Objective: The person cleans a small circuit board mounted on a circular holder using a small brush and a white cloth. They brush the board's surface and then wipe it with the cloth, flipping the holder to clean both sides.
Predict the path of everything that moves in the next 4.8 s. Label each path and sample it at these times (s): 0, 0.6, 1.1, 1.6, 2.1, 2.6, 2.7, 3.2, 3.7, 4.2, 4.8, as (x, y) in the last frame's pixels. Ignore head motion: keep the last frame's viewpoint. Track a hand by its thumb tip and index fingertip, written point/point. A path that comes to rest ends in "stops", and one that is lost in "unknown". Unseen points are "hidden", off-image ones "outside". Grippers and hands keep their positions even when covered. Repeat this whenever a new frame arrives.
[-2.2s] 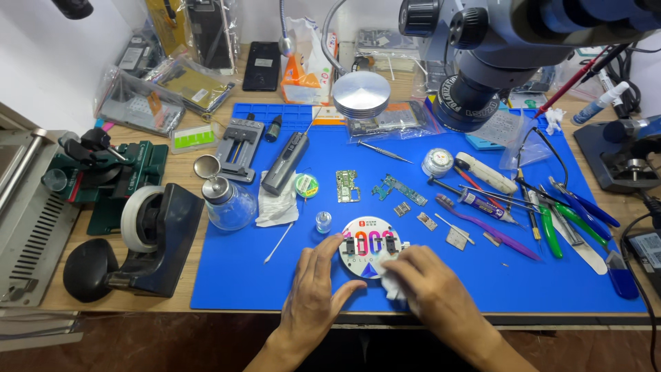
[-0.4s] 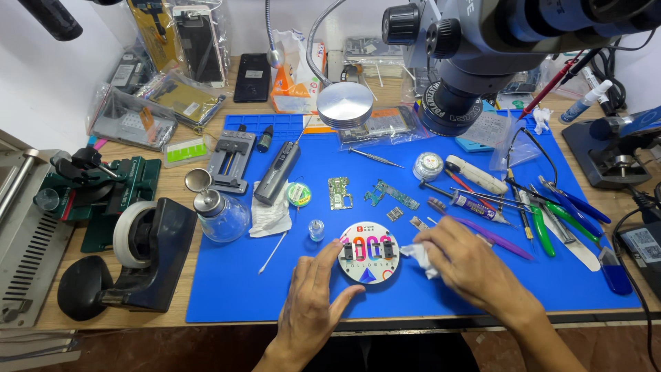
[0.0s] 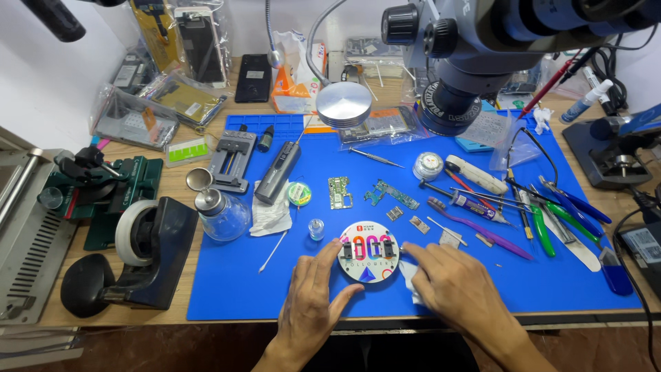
small crumpled white cloth: (411, 279) (409, 281) (411, 275) (409, 273) (390, 248) (355, 242) (355, 249) (368, 246) (354, 233) (360, 286) (350, 283)
right hand: (419, 269)/(406, 245) (418, 271)/(404, 247) (422, 264)/(408, 236) (418, 263)/(406, 236) (389, 246)/(390, 225) (354, 235)/(348, 225) (353, 244)/(342, 237) (376, 244)/(368, 237) (350, 222)/(354, 220) (353, 275)/(356, 268) (351, 262)/(351, 266)

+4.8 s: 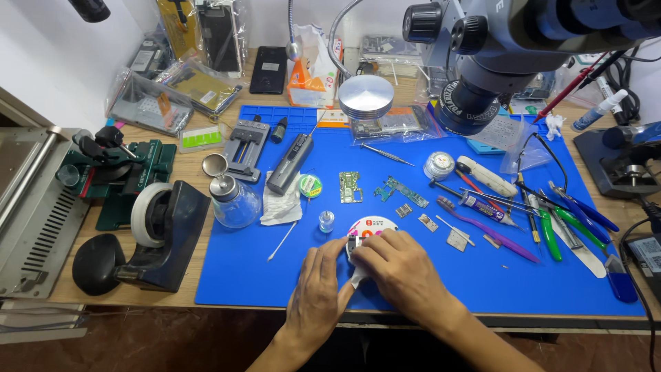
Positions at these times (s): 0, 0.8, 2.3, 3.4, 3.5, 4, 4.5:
small crumpled white cloth: (358, 275) (375, 285) (396, 238) (362, 245) (361, 249) (362, 275) (355, 234)
left hand: (357, 278)/(344, 239) (365, 281)/(344, 241) (374, 282)/(346, 227) (372, 278)/(342, 228) (370, 277)/(342, 227) (362, 281)/(343, 228) (374, 277)/(342, 230)
right hand: (360, 254)/(361, 258) (369, 275)/(374, 265) (393, 237)/(398, 232) (361, 236)/(364, 234) (364, 243)/(377, 246) (368, 269)/(370, 263) (356, 232)/(358, 228)

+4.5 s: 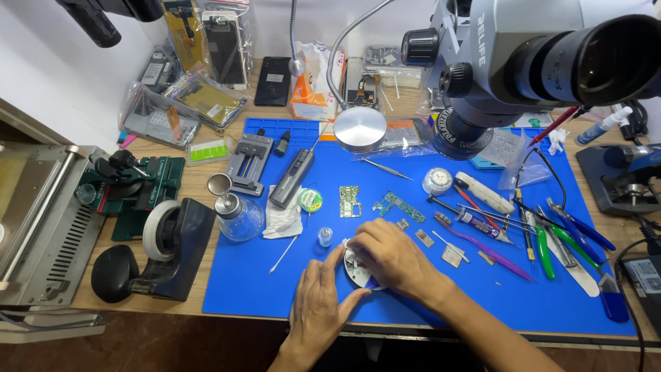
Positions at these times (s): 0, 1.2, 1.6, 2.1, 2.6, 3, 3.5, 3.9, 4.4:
small crumpled white cloth: (351, 251) (353, 247) (370, 297) (400, 254) (390, 253) (396, 253) (353, 244) (397, 222) (406, 294)
left hand: (369, 291)/(339, 247) (369, 292)/(341, 247) (363, 292)/(344, 245) (366, 290)/(366, 257) (366, 290)/(367, 258) (366, 290)/(367, 258) (366, 292)/(340, 247) stops
right hand: (352, 249)/(355, 245) (354, 255)/(358, 253) (370, 291)/(378, 291) (404, 252)/(403, 252) (398, 242)/(388, 246) (394, 248)/(394, 249) (357, 244)/(354, 241) (399, 222)/(399, 217) (404, 287)/(400, 242)

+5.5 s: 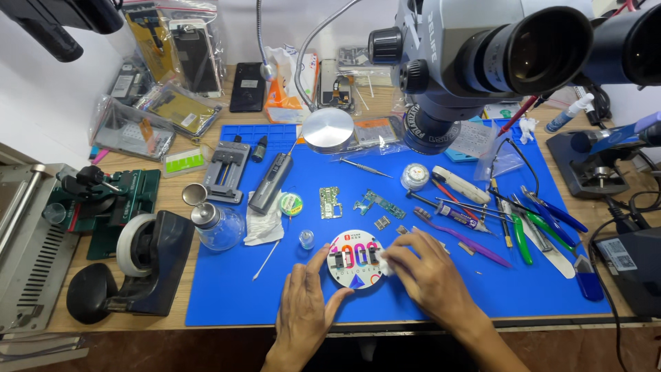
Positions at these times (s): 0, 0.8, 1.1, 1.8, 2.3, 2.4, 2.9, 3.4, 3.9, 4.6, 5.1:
small crumpled white cloth: (384, 263) (381, 256) (387, 258) (406, 299) (405, 286) (399, 282) (402, 279) (403, 243) (385, 243) (374, 245) (369, 247)
left hand: (351, 291)/(324, 247) (351, 290)/(325, 247) (352, 291)/(325, 247) (351, 290)/(325, 247) (351, 290)/(325, 246) (351, 290)/(326, 246) (351, 293)/(327, 247) (292, 263)/(274, 239) (304, 252)/(287, 235) (371, 285)/(338, 241) (373, 285)/(342, 242)
right hand: (389, 264)/(385, 253) (395, 251)/(382, 248) (395, 258)/(387, 253) (404, 300)/(402, 285) (403, 282)/(394, 271) (399, 278)/(386, 242) (398, 273)/(393, 271) (402, 257)/(400, 241) (390, 252)/(381, 230) (372, 246)/(374, 246) (368, 249)/(368, 243)

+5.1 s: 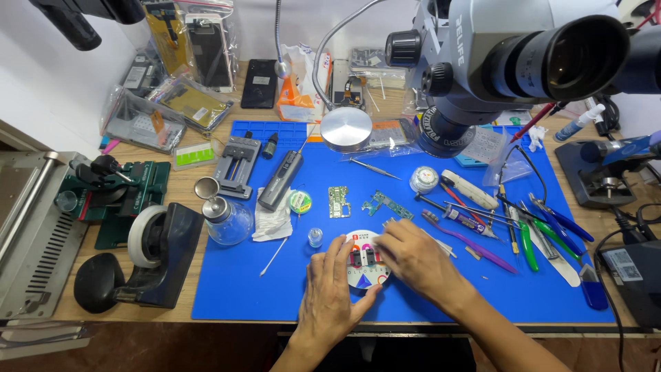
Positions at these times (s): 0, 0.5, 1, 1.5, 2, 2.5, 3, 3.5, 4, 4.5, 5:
small crumpled white cloth: (377, 248) (383, 242) (383, 239) (378, 276) hidden hidden hidden hidden (395, 276) (378, 274) (383, 275)
left hand: (379, 286)/(351, 241) (377, 286)/(353, 246) (377, 286)/(352, 244) (378, 294)/(338, 243) (376, 288)/(328, 242) (377, 290)/(328, 242) (372, 293)/(329, 242) (366, 287)/(329, 242) (367, 293)/(333, 243) (322, 270)/(326, 255) (300, 266)/(303, 255)
right hand: (376, 250)/(376, 244) (385, 248)/(384, 241) (383, 242)/(382, 237) (385, 280)/(380, 271) (338, 256)/(339, 263) (345, 253)/(352, 256) (339, 250)/(345, 251) (346, 269)/(358, 274) (397, 285)/(398, 274) (382, 285)/(381, 274) (352, 275)/(351, 271)

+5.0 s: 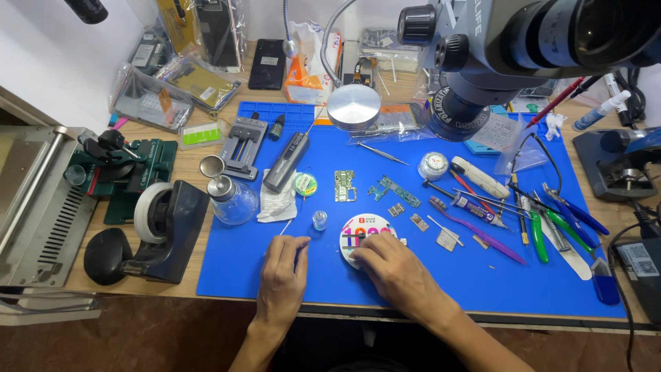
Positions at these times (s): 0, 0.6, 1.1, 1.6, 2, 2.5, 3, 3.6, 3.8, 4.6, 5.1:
round white circuit board holder with colorful print: (368, 242) (368, 242) (377, 255) (379, 254) (379, 254) (388, 244) (392, 244) (392, 247) (370, 246) (340, 240) (376, 251)
small crumpled white cloth: (389, 259) (394, 260) (398, 253) (384, 278) (409, 260) (429, 247) (401, 265) (436, 224) (423, 235) (344, 292) (413, 304)
left hand: (306, 248)/(309, 237) (318, 255)/(320, 243) (392, 292)/(350, 233) (374, 291)/(358, 230) (371, 293)/(358, 229) (399, 278)/(366, 220) (395, 278)/(376, 218) (403, 276)/(382, 225) (382, 282)/(343, 229) (326, 275)/(317, 212) (390, 288)/(363, 229)
right hand: (358, 259)/(356, 254) (398, 263)/(399, 255) (404, 256)/(404, 247) (381, 287)/(386, 272) (401, 261)/(407, 251) (434, 254)/(431, 240) (406, 273)/(404, 257) (443, 226)/(435, 214) (428, 242)/(424, 229) (351, 284)/(327, 261) (415, 297)/(411, 304)

